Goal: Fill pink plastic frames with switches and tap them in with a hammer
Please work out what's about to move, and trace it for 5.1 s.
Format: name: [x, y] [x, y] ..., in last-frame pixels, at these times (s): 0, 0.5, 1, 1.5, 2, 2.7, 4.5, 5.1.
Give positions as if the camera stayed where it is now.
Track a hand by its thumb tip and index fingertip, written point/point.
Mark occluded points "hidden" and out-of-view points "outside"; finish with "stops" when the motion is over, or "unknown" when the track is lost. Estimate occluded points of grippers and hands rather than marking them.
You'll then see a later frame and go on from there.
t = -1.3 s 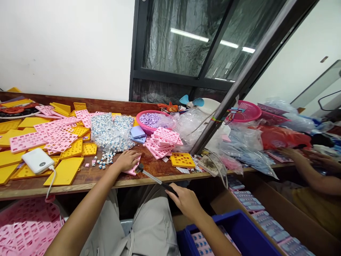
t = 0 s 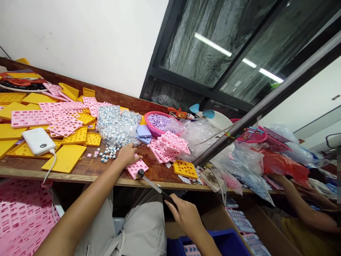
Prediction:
small hammer with black handle: [160, 191] [165, 184] [179, 179] [177, 182] [175, 181] stops
pink plastic frame: [137, 169] [138, 168] [138, 166] [144, 156] [145, 150] [142, 149] stops
left hand: [143, 156]/[136, 154] [143, 155]/[134, 154] [145, 159]/[140, 156] [154, 161]/[145, 150] [152, 153]/[146, 146] [17, 203]/outside unknown
right hand: [170, 201]/[171, 204] [170, 194]/[170, 194] [182, 191]/[182, 193] [190, 189]/[191, 184] [190, 191]/[191, 187] [135, 177]/[136, 170] [137, 174]/[139, 171] [145, 171]/[143, 171]

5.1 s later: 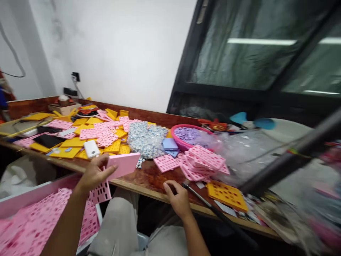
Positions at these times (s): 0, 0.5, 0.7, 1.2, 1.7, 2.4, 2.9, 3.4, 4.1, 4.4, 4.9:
pink plastic grid frame: [99, 192] [143, 188] [139, 188] [152, 172] [161, 181] [161, 180] [160, 180] [158, 180] stops
pink plastic backing tray: [124, 165] [174, 180] [171, 182] [161, 186] [168, 176] hidden hidden hidden hidden hidden hidden
left hand: [118, 165]/[111, 167] [165, 187]/[169, 184] [158, 171]/[155, 172] [150, 150]/[149, 157] [157, 167]/[156, 165] [156, 191]/[157, 167] [153, 190]/[156, 167] [152, 190]/[155, 167] [152, 188]/[155, 167] [153, 187]/[155, 167] [154, 185]/[155, 167]
right hand: [166, 184]/[165, 184] [182, 183]/[182, 178] [169, 191]/[168, 189] [160, 184]/[163, 174] [171, 184]/[171, 187] [167, 194]/[164, 168] [172, 192]/[164, 168] [171, 194]/[164, 170] [159, 193]/[157, 171] [158, 192]/[157, 171] [157, 190]/[157, 171]

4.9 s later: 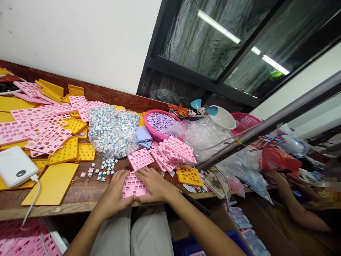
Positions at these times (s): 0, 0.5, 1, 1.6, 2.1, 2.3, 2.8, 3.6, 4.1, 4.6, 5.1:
small hammer with black handle: [184, 195] [186, 189] [184, 193] [176, 193] [178, 191] [180, 192] [183, 204] [184, 222] [173, 223] [163, 226] [161, 217]
left hand: [133, 195]/[132, 172] [139, 196]/[136, 172] [143, 196]/[141, 175] [143, 193]/[138, 173] [144, 195]/[138, 174] [144, 195]/[138, 174] [144, 192]/[138, 172] [135, 184]/[133, 170] [125, 185]/[128, 177] unknown
right hand: [137, 200]/[134, 174] [183, 189]/[183, 185] [193, 208]/[187, 204] [183, 206]/[178, 209] [184, 204]/[179, 205] [184, 205]/[179, 208] [188, 217]/[184, 224] [194, 235]/[190, 239] [180, 235]/[180, 242] [169, 237]/[170, 245] [170, 227]/[171, 233]

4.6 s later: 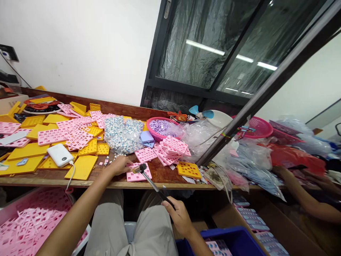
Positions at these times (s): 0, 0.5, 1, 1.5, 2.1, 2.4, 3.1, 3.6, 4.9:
small hammer with black handle: [159, 191] [159, 188] [150, 177] [148, 177] [145, 172] [148, 169] [159, 172] [186, 185] [179, 181]
pink plastic grid frame: [139, 172] [139, 172] [138, 172] [138, 172] [138, 172] [138, 172] [138, 172] [143, 170] [147, 152]
right hand: [164, 201]/[166, 211] [166, 197]/[168, 205] [158, 181]/[162, 188] [156, 181]/[160, 187] [152, 174]/[156, 181] [154, 174]/[157, 180] [166, 178]/[168, 185] [194, 194]/[191, 197] unknown

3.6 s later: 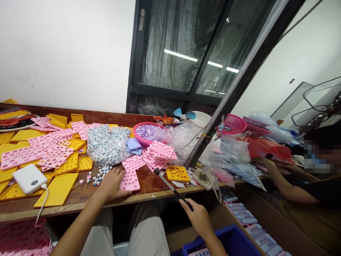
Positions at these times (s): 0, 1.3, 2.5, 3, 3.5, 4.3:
small hammer with black handle: [175, 191] [167, 188] [167, 188] [172, 192] [172, 191] [174, 186]
pink plastic grid frame: [129, 181] [134, 161] stops
pink plastic grid frame: hidden hidden hidden hidden [19, 220] [142, 172]
pink plastic backing tray: hidden hidden hidden hidden outside [121, 176]
left hand: [130, 189]/[126, 170] outside unknown

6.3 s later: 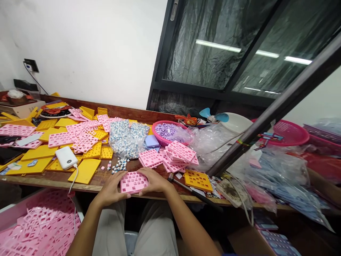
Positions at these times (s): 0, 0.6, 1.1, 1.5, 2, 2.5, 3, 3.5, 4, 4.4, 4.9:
small hammer with black handle: [192, 192] [192, 192] [192, 192] [192, 192] [193, 192] [187, 195] [164, 183] [168, 185] [173, 193] [170, 197] [164, 198]
pink plastic grid frame: [134, 182] [134, 183] [131, 183] [131, 183] [133, 178] [133, 180] [134, 180] [134, 180] [134, 178] stops
left hand: [129, 196]/[128, 172] [128, 198]/[129, 174] [129, 196]/[130, 174] [130, 195]/[129, 175] [130, 184]/[130, 176] [131, 183]/[131, 172] [132, 184]/[132, 172] [132, 183]/[132, 171] [133, 182]/[132, 171] [134, 178]/[133, 168] [131, 176]/[134, 170]
right hand: [140, 196]/[136, 172] [138, 197]/[134, 171] [131, 198]/[130, 173] [130, 200]/[130, 174] [197, 199]/[200, 193] [198, 205]/[198, 205] [171, 192]/[172, 194] [172, 195]/[171, 196] [178, 204]/[174, 202] [179, 208]/[178, 209] [170, 209]/[166, 208]

